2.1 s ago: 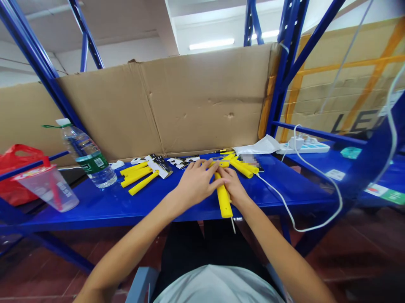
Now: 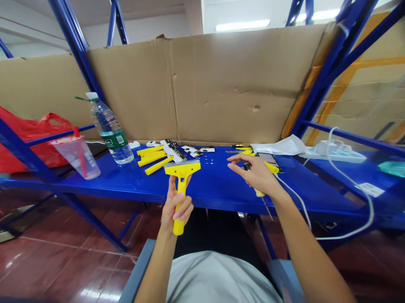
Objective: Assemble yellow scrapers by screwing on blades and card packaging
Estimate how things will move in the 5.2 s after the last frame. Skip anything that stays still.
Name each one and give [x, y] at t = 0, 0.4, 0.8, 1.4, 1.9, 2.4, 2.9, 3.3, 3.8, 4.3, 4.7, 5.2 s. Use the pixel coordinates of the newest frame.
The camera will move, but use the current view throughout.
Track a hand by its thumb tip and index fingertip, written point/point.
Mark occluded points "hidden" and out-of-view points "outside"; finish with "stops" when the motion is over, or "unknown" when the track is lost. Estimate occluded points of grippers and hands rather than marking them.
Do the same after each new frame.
yellow scraper: [182, 189] [180, 187] [182, 187] [182, 187] [181, 188] [182, 189] [181, 189] [187, 191] [188, 193] stops
black and yellow screwdriver: [258, 190] [234, 164] [238, 165] [235, 168] [235, 168] [232, 166] [228, 164] [216, 181] [219, 179] [227, 177] [228, 174] [222, 167]
left hand: [185, 193]/[178, 175] [183, 187]/[175, 172] [185, 188]/[177, 172] [183, 189]/[177, 174] [183, 190]/[176, 174] [183, 190]/[176, 174] [184, 189]/[176, 174] [190, 190]/[182, 175] [193, 190]/[184, 176] [198, 190]/[187, 175] stops
right hand: [228, 163]/[227, 161] [214, 163]/[211, 160] [215, 157]/[215, 157] [212, 160]/[211, 162] [212, 164]/[212, 164] [212, 160]/[212, 162] [205, 148]/[206, 149] [184, 173]/[183, 174] [186, 173]/[187, 173] [190, 173]/[190, 174] [192, 174]/[193, 177] [188, 173]/[189, 171]

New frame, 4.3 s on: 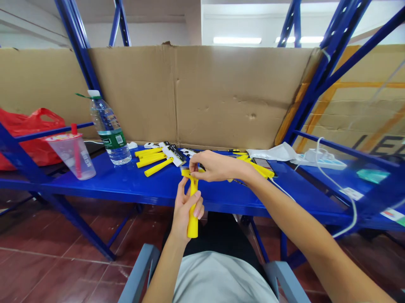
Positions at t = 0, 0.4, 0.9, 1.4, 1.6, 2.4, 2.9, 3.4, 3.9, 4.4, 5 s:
yellow scraper: [194, 194] [195, 195] [193, 196] [177, 190] [177, 188] [188, 192] [185, 192] [188, 193] stops
black and yellow screwdriver: [229, 179] [229, 176] [224, 169] [232, 167] [232, 169] [234, 155] [213, 169] [227, 180] [230, 177] [228, 169] [232, 157]
left hand: [201, 191]/[190, 177] [203, 191]/[191, 178] [200, 192]/[190, 178] [178, 188]/[170, 174] [178, 188]/[170, 173] [190, 192]/[182, 175] [189, 191]/[180, 176] [194, 192]/[183, 176] [193, 192]/[183, 177] [193, 192]/[184, 176] [189, 192]/[182, 177]
right hand: [193, 174]/[193, 176] [195, 175]/[196, 179] [190, 174]/[191, 173] [209, 171]/[209, 166] [210, 171]/[212, 170] [213, 154]/[212, 155] [193, 173]/[193, 173] [195, 176]/[199, 174] [194, 176]/[198, 174] [195, 177]/[202, 170] [226, 149]/[226, 138]

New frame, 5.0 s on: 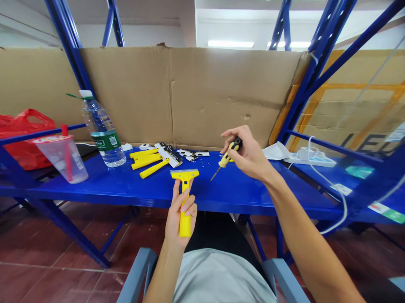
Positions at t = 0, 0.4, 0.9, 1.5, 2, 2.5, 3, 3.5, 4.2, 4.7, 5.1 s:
yellow scraper: [185, 194] [191, 195] [191, 196] [193, 195] [195, 196] [198, 196] [198, 198] [199, 198] [197, 196] stops
black and yellow screwdriver: [228, 156] [238, 171] [226, 176] [230, 174] [236, 170] [234, 171] [233, 173] [237, 169] [234, 170] stops
left hand: [186, 192]/[179, 177] [194, 192]/[183, 178] [197, 191]/[185, 177] [200, 192]/[189, 176] [203, 193]/[192, 177] [206, 193]/[195, 179] [208, 194]/[196, 180] [208, 194]/[197, 180] [206, 194]/[195, 180] stops
right hand: [222, 148]/[222, 137] [239, 175]/[251, 171] [224, 181]/[232, 178] [227, 177]/[237, 172] [236, 172]/[243, 164] [230, 174]/[241, 162] [225, 177]/[239, 165] [232, 173]/[244, 157] [230, 175]/[237, 164] stops

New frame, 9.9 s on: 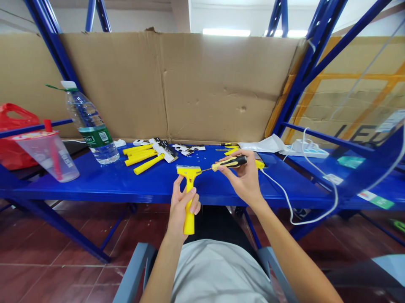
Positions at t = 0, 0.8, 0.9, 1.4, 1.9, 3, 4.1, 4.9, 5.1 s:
yellow scraper: [190, 191] [191, 191] [191, 191] [192, 191] [196, 194] stops
left hand: [199, 187]/[187, 173] [199, 186]/[187, 172] [199, 186]/[187, 172] [201, 188]/[189, 174] [205, 191]/[195, 177] stops
right hand: [218, 167]/[233, 155] [218, 171]/[238, 160] [215, 172]/[235, 161] [213, 173]/[231, 162] [218, 173]/[241, 162] [226, 177]/[232, 169] [221, 177]/[236, 161] [227, 174]/[234, 163] [225, 172]/[235, 165]

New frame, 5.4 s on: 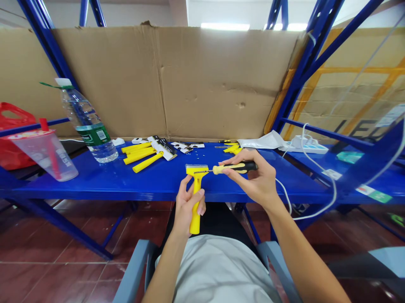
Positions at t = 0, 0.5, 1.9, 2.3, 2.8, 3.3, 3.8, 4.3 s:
right hand: [223, 171]/[233, 163] [223, 173]/[234, 164] [225, 169]/[234, 156] [223, 171]/[234, 157] [219, 173]/[234, 158] [217, 172]/[237, 157] [221, 171]/[236, 156] [221, 167]/[239, 152]

